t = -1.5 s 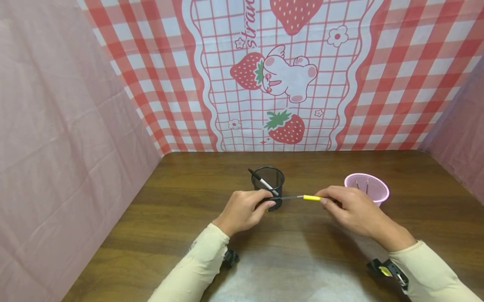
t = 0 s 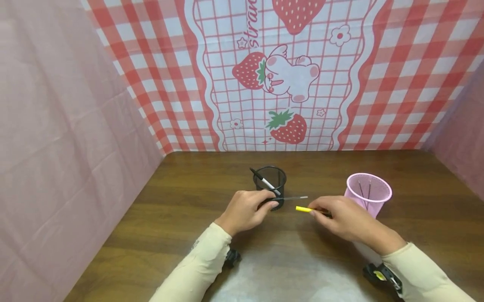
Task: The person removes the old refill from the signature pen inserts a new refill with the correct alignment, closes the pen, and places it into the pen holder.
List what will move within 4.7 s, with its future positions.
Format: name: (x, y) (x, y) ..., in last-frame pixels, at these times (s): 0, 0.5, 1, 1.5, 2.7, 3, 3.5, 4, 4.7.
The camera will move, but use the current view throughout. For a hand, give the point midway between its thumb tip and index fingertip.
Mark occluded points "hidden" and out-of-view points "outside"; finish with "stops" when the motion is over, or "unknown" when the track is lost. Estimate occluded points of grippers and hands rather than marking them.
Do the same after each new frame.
yellow pen barrel: (312, 211) (308, 217) (306, 219) (308, 222) (310, 226) (310, 226) (309, 227) (313, 228) (313, 228)
right hand: (312, 211) (308, 217) (308, 221) (309, 224) (311, 228) (312, 228) (312, 225) (313, 211) (309, 208)

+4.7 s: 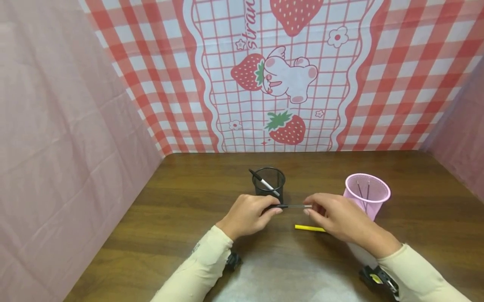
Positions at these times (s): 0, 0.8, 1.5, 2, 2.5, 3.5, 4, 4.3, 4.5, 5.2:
right hand: (308, 208) (303, 209) (304, 212) (303, 212) (304, 212) (303, 214) (301, 215) stops

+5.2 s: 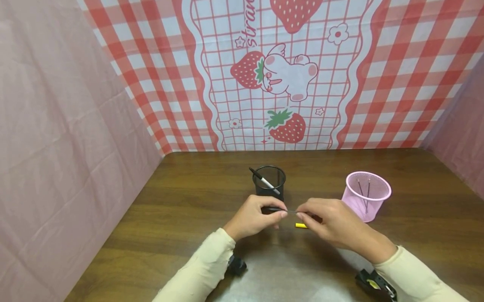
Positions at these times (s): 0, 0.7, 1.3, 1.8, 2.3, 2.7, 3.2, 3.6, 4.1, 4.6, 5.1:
black pen grip section: (272, 209) (272, 209) (270, 206) (268, 206) (267, 205) (267, 205) (265, 204) stops
thin pen refill: (293, 211) (294, 210) (294, 207) (294, 206) (294, 205) (294, 204) (294, 204) (295, 203) (295, 203) (297, 203) (302, 206)
left hand: (291, 212) (289, 212) (287, 209) (286, 208) (284, 207) (284, 206) (283, 205) stops
right hand: (301, 215) (302, 213) (305, 211) (308, 210) (309, 209) (310, 209) (310, 208) (311, 208) (313, 206) (315, 207) (318, 210)

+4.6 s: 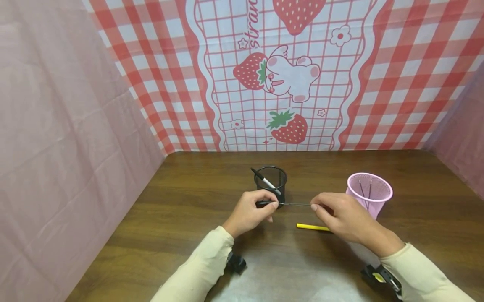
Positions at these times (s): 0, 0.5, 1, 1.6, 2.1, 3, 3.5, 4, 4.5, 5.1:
thin pen refill: (298, 204) (303, 206) (302, 216) (300, 226) (299, 228) (298, 232) (298, 234) (298, 235) (299, 238) (299, 240)
right hand: (316, 207) (319, 211) (316, 219) (314, 226) (312, 228) (310, 233) (310, 234) (311, 236) (312, 240) (312, 241)

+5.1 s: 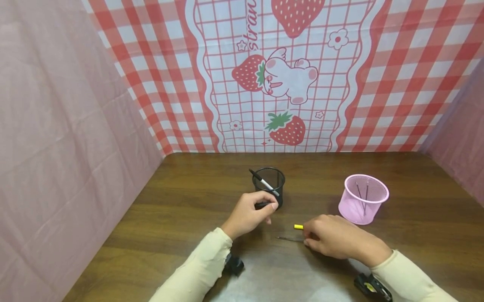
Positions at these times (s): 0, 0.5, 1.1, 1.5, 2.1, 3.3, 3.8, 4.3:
right hand: (310, 242) (309, 242) (307, 240) (309, 236) (312, 229) (335, 195) (354, 187) (361, 189)

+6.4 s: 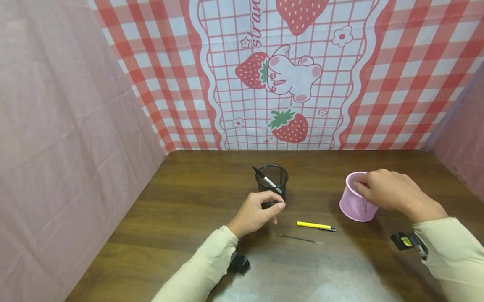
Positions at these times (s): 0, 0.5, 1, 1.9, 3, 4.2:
right hand: (358, 188) (357, 188) (358, 188) (357, 191) (354, 189) (362, 177)

